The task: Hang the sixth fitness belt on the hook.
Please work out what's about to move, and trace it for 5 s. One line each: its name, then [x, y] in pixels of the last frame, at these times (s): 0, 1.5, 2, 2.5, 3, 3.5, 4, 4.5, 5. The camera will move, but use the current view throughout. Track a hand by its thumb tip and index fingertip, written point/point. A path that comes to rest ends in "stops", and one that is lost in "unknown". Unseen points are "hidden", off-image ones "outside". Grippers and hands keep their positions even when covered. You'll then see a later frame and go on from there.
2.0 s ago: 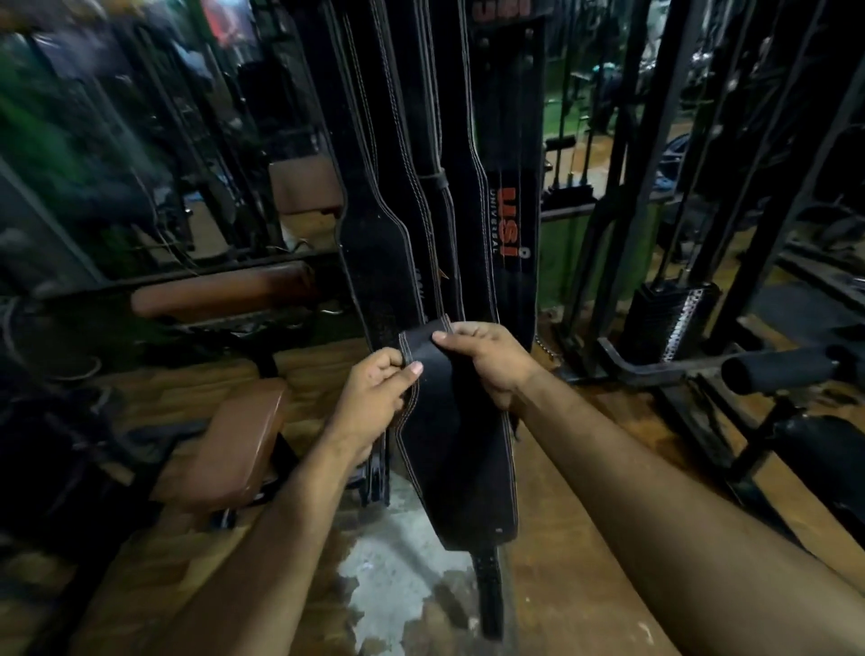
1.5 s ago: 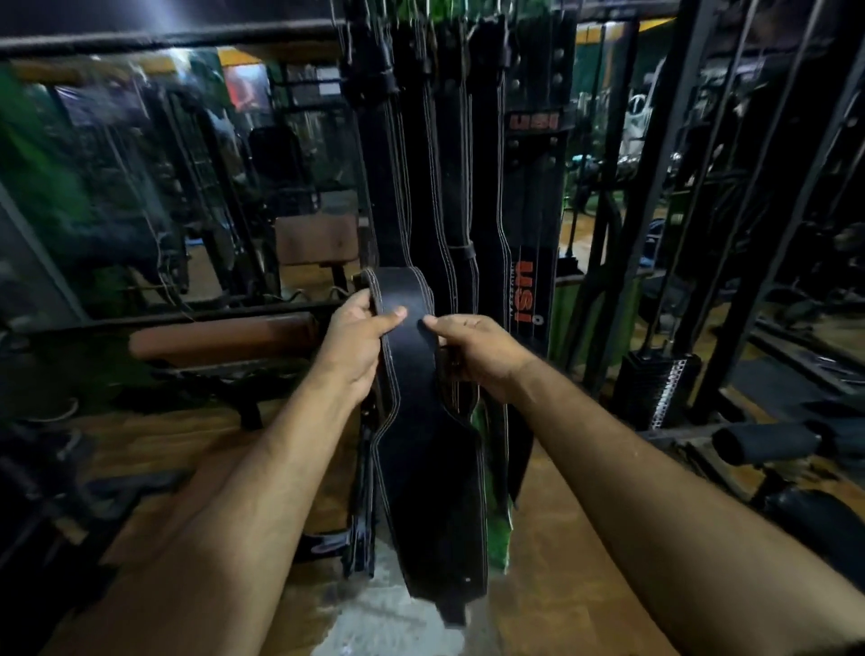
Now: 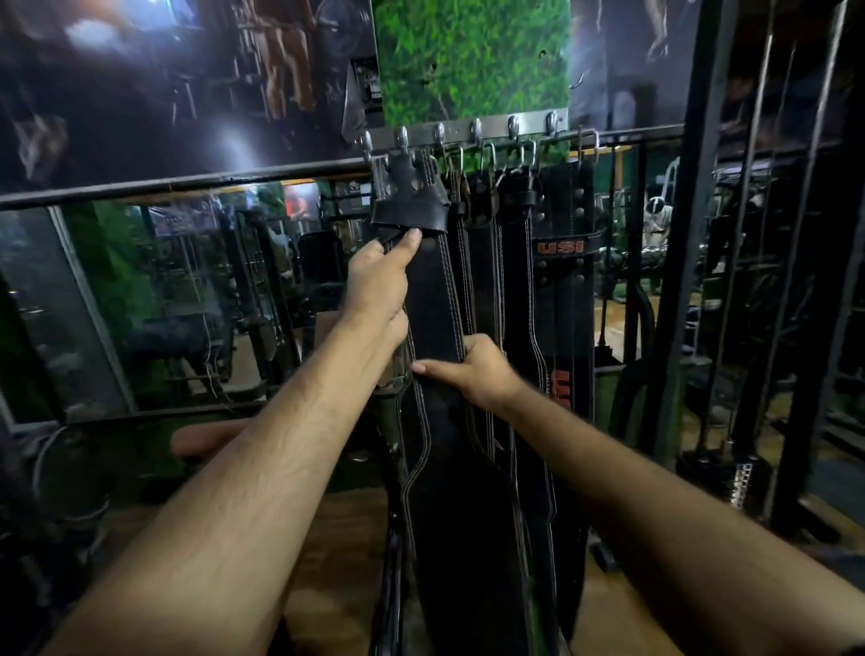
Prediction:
black leather weightlifting belt: [462, 527] [458, 471] [486, 488] [478, 490] [491, 528] [476, 550] [424, 505] [392, 459] [392, 389]
left hand: [420, 237]/[416, 238] [416, 253]/[425, 256] [469, 417]/[463, 403] [472, 428]/[467, 418] [435, 277]/[441, 290] [457, 335]/[461, 326] [371, 256]/[379, 282] [345, 233]/[355, 253] [342, 156]/[346, 189]
right hand: [416, 371]/[421, 363] [434, 223]/[438, 255] [448, 230]/[453, 263] [457, 238]/[451, 261] [462, 319]/[449, 325] [457, 273]/[478, 301] [386, 278]/[408, 296] [347, 242]/[372, 252] [347, 167]/[367, 178]

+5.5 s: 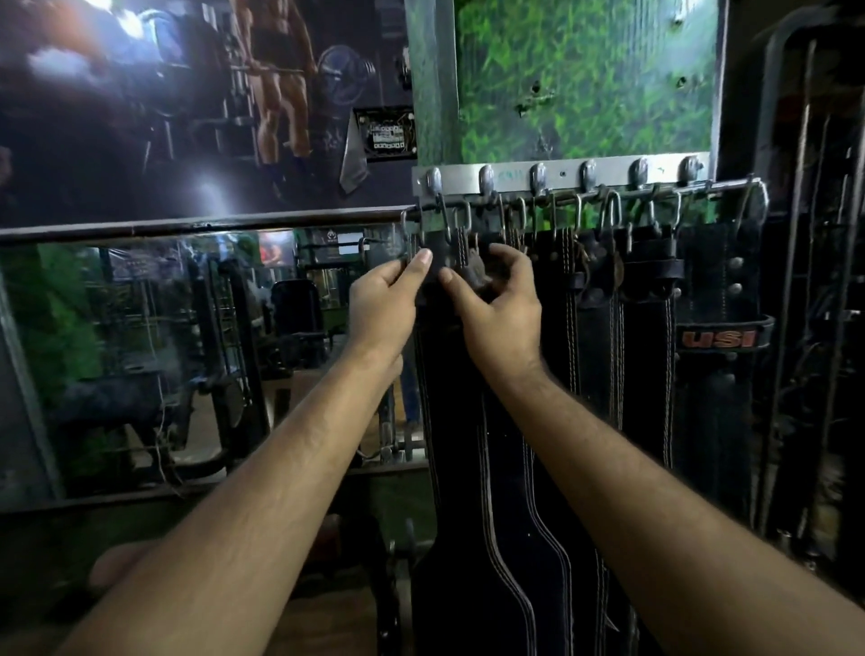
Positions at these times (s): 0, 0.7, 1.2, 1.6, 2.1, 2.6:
black leather weightlifting belt: [459, 527] [462, 576] [453, 649] [451, 638] outside outside
left hand: [425, 253]/[435, 273] [453, 471]/[441, 495] [440, 579]/[438, 560] outside outside outside
right hand: [445, 273]/[483, 252] [457, 475]/[465, 497] [458, 569]/[459, 561] outside outside outside

